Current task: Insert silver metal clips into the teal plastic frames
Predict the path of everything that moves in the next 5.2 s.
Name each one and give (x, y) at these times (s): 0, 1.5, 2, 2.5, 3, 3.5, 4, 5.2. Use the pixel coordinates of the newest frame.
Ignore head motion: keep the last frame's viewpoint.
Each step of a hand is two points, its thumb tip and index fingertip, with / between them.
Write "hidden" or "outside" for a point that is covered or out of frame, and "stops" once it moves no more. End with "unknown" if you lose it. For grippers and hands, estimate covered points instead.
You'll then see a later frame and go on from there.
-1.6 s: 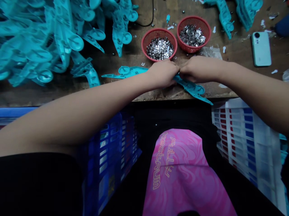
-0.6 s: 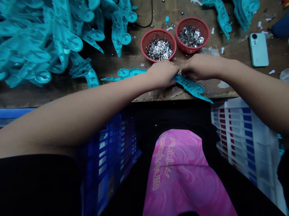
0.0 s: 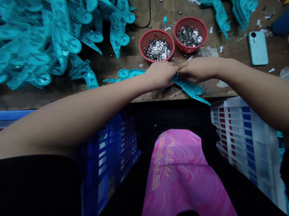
thin metal tool with blue handle: hidden hidden (181, 66) (181, 66) (181, 66) (179, 70) (178, 72) (181, 70)
small silver metal clip: hidden (183, 56) (184, 47) (181, 46) (181, 47) hidden hidden hidden
left hand: (170, 82)/(175, 75) (186, 57)/(184, 64) (192, 41)/(185, 52) (179, 50)/(181, 51) (179, 48)/(181, 51) unknown

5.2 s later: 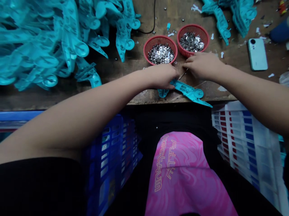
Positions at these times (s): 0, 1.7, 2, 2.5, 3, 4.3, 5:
teal plastic frame: (165, 86) (165, 82) (165, 83) (165, 81) (166, 82) outside outside
thin metal tool with blue handle: (183, 74) hidden (197, 64) (190, 65) (191, 63) (199, 68) (199, 68)
left hand: (170, 86)/(173, 84) (174, 84)/(178, 74) (173, 85)/(181, 76) (173, 84)/(178, 77) (173, 85)/(177, 81) (190, 90)/(189, 90) (189, 95)/(187, 95)

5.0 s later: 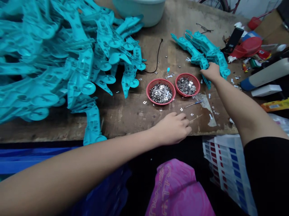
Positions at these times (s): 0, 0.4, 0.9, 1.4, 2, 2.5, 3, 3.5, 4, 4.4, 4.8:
teal plastic frame: hidden hidden hidden outside (171, 99) (171, 111) (169, 119) (170, 129) (168, 122) (167, 118) (171, 119)
left hand: (185, 132)/(183, 131) (186, 132)/(184, 132) (193, 135)/(191, 139) (187, 124)/(186, 127) (195, 152)/(191, 154) (172, 127)/(182, 115) (174, 133)/(176, 130) (174, 142)/(178, 139) (173, 135)/(176, 131) (171, 130)/(180, 120) (174, 110)/(175, 108)
right hand: (203, 70)/(204, 68) (203, 71)/(206, 69) (168, 55)/(173, 55) (109, 29)/(103, 7) (208, 122)/(196, 101) (197, 102)/(194, 101) (192, 104)/(192, 102) (185, 110)/(180, 109) unknown

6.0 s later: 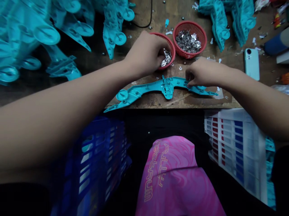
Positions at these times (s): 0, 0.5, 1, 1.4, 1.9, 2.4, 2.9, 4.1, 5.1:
teal plastic frame: (168, 86) (168, 86) (168, 87) (165, 85) (162, 84) (162, 82) (163, 83) (161, 84) (160, 83)
small silver metal clip: hidden (181, 51) (180, 69) (179, 77) hidden hidden hidden hidden hidden
left hand: (164, 60)/(172, 57) (180, 63)/(179, 56) (179, 85)/(179, 79) (170, 91)/(173, 84) (169, 91)/(170, 85) (169, 89)/(172, 87) (173, 88)/(173, 88) (174, 90)/(175, 89) (168, 96)/(180, 84)
right hand: (186, 85)/(187, 82) (179, 68)/(176, 63) (182, 72)/(176, 75) (184, 79)/(182, 83) (190, 71)/(192, 69) (192, 79)/(193, 77) (191, 82)/(187, 83) (188, 84)/(186, 84) (188, 70)/(187, 68)

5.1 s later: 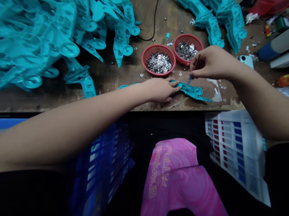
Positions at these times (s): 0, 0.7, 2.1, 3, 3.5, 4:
teal plastic frame: (163, 88) (163, 88) (163, 87) (163, 87) (165, 88) (173, 84)
thin metal tool with blue handle: (193, 71) (192, 77) (186, 76) (186, 75) (197, 79) hidden
left hand: (169, 99)/(180, 88) (169, 100)/(180, 88) (168, 100)/(180, 88) (168, 100)/(180, 88) (166, 100)/(179, 89) (171, 93)/(181, 75)
right hand: (187, 76)/(187, 74) (183, 80)/(186, 78) (181, 78)/(183, 77) (179, 78)/(181, 78) (189, 73)/(191, 74) unknown

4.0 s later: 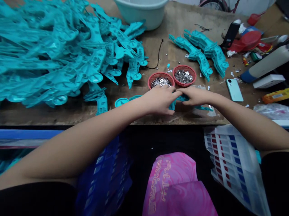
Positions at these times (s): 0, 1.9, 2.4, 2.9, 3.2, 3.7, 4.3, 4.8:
teal plastic frame: (173, 101) (193, 50) stops
teal plastic frame: hidden hidden outside (174, 100) (171, 103) (171, 106) (175, 106) (175, 106)

